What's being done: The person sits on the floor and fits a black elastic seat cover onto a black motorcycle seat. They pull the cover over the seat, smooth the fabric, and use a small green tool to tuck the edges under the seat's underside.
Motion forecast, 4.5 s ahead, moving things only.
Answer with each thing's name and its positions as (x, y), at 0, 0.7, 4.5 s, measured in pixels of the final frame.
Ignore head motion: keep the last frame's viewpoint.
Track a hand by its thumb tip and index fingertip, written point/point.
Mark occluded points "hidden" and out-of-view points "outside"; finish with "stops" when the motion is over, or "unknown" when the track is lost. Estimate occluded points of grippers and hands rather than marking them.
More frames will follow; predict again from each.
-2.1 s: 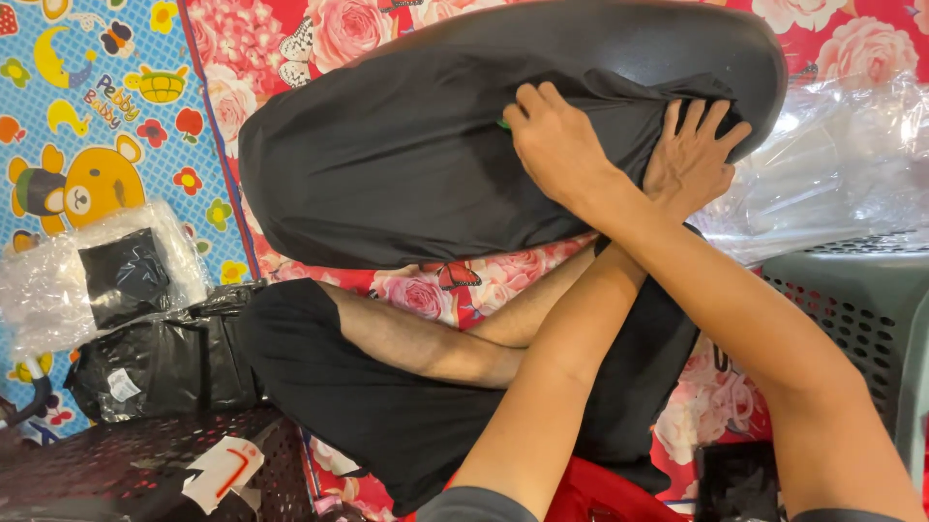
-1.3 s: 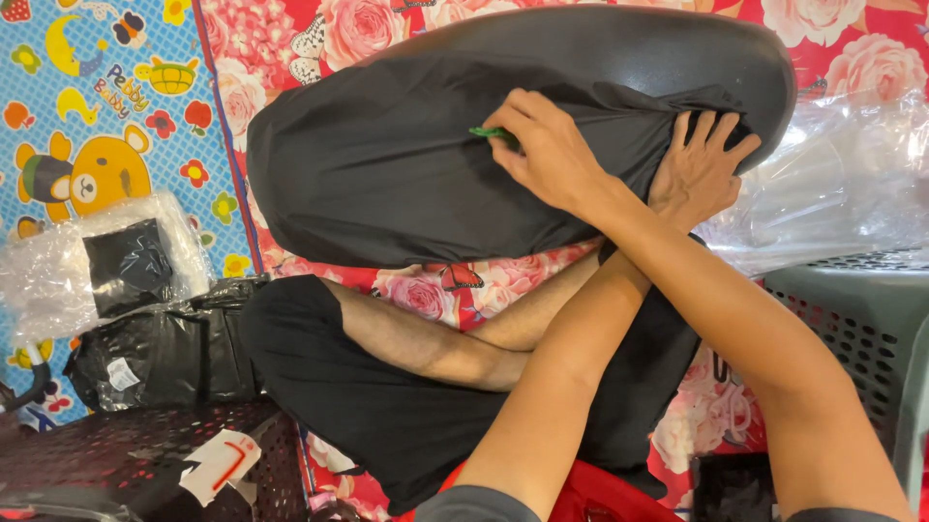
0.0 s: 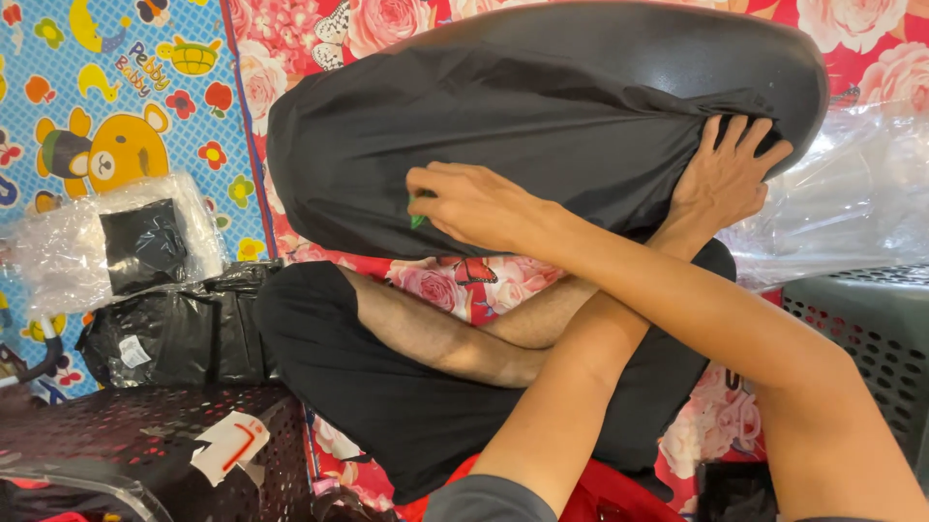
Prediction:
black elastic seat cover: (501, 149) (502, 152) (361, 5)
left hand: (759, 179)/(778, 147) (758, 178)/(775, 148) outside
right hand: (433, 206)/(422, 215) (454, 240)/(475, 252) (744, 179)/(719, 127)

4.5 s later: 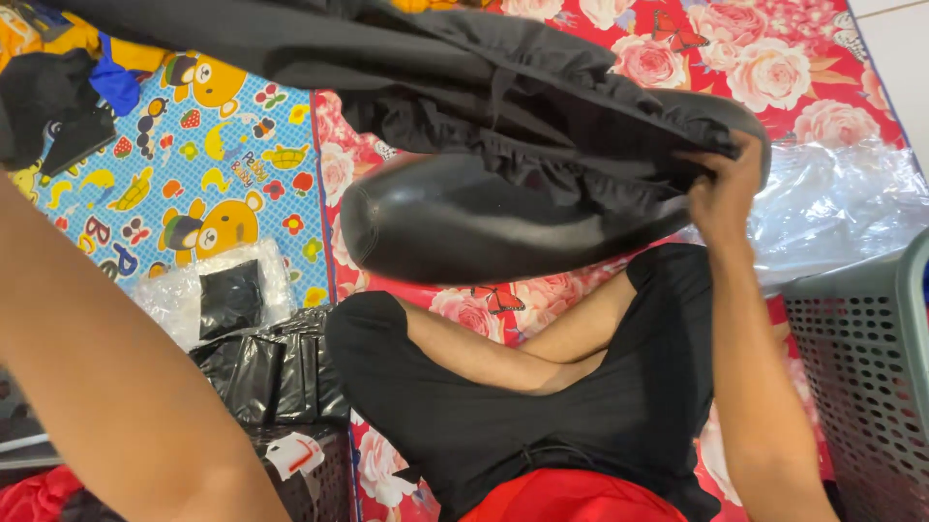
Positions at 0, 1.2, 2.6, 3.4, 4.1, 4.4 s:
black elastic seat cover: (436, 80) (555, 126) (547, 62) (528, 162) (551, 166) (568, 161)
left hand: (65, 44)/(45, 20) (258, 202)/(252, 200) (291, 196)/(243, 171) (283, 198)/(226, 189) (223, 199)/(227, 173) (256, 220)/(272, 190)
right hand: (708, 183)/(678, 148) (850, 43)/(824, 17) unknown

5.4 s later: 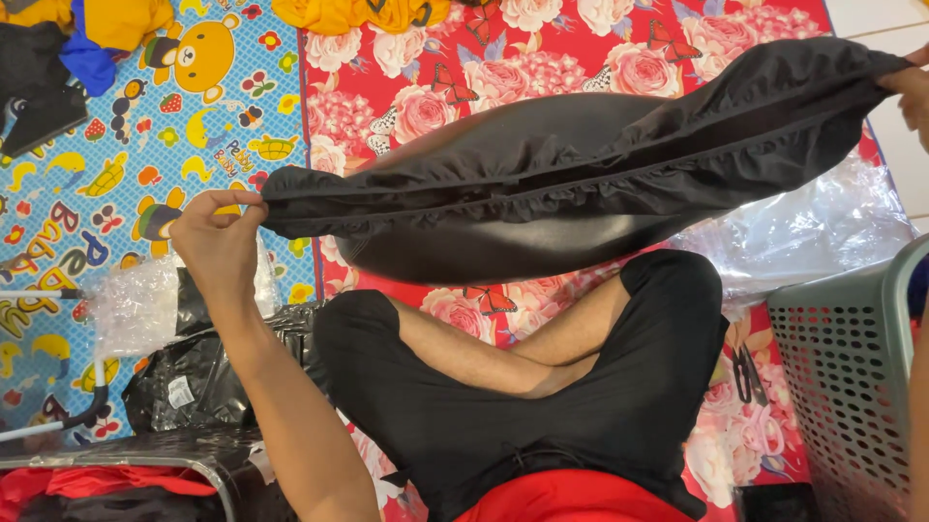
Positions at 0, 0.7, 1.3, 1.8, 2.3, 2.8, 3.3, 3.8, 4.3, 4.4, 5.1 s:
black elastic seat cover: (581, 167) (608, 91) (563, 151) (561, 161) (566, 160) (556, 159) (547, 159) (542, 161) (547, 158) (549, 157) (609, 141)
left hand: (258, 212)/(259, 206) (279, 208)/(273, 198) (366, 260)/(358, 250) (373, 260)/(364, 255) (371, 260)/(364, 253) (374, 264)/(368, 257) (387, 251)/(366, 253) (378, 254)/(368, 257) (381, 267)/(356, 275) (392, 254)/(365, 265) (531, 205)/(531, 195)
right hand: (880, 72)/(906, 66) (919, 74)/(902, 60) (772, 175)/(775, 163) (766, 185)/(771, 176) (765, 186)/(769, 183) (754, 181)/(758, 167) (712, 190)/(738, 166) (447, 254)/(436, 214) (448, 260)/(439, 215) (447, 257)/(439, 214) (588, 181)/(588, 181)

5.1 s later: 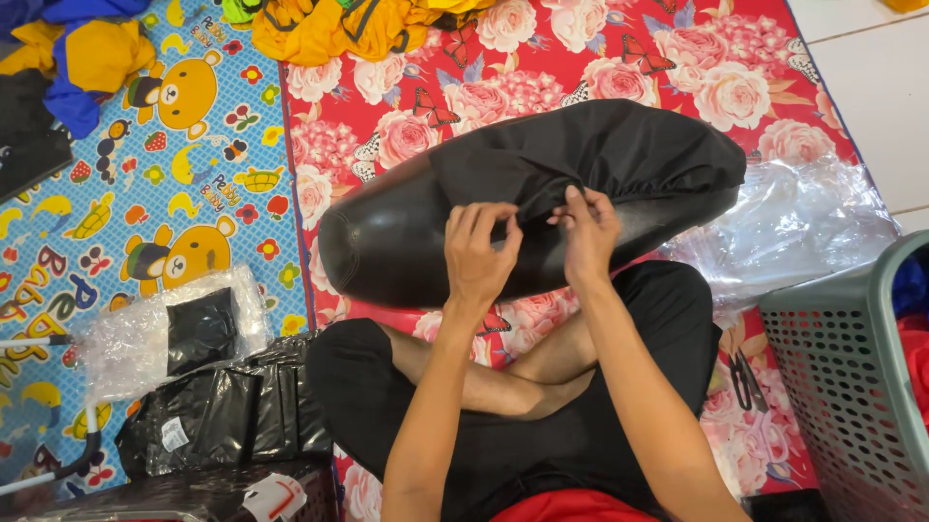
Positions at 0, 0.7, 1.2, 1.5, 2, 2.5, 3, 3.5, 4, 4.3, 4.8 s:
black elastic seat cover: (588, 152) (597, 158) (599, 154) (606, 153) (605, 157) (605, 156) (604, 158) (607, 158) (599, 155) stops
left hand: (515, 220)/(514, 211) (495, 231)/(489, 226) (500, 225)/(492, 222) (498, 226)/(495, 220) (500, 238)/(499, 232) (497, 234)/(495, 229) (501, 128)/(495, 140) (505, 145)/(482, 114) (544, 227)/(554, 196) (543, 227)/(553, 197) (537, 224)/(540, 194)
right hand: (571, 192)/(572, 191) (613, 188)/(618, 203) (604, 183)/(618, 202) (625, 167)/(641, 185) (613, 184)/(634, 184) (616, 191)/(619, 193) (622, 193)/(622, 193) (625, 196)/(623, 195) (625, 197)/(623, 194) (595, 201)/(592, 181) (544, 196)/(551, 159)

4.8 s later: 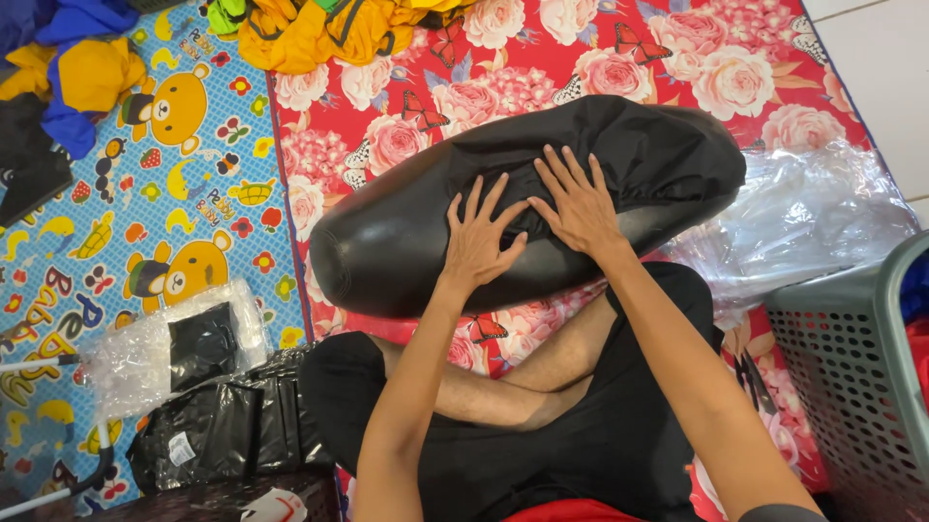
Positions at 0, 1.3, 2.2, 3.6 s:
left hand: (524, 229)/(525, 198) (519, 163)/(520, 152) (403, 129)/(384, 90) (615, 223)/(618, 183)
right hand: (530, 199)/(535, 160) (526, 206)/(526, 171) (524, 206)/(524, 172) (732, 174)/(740, 164)

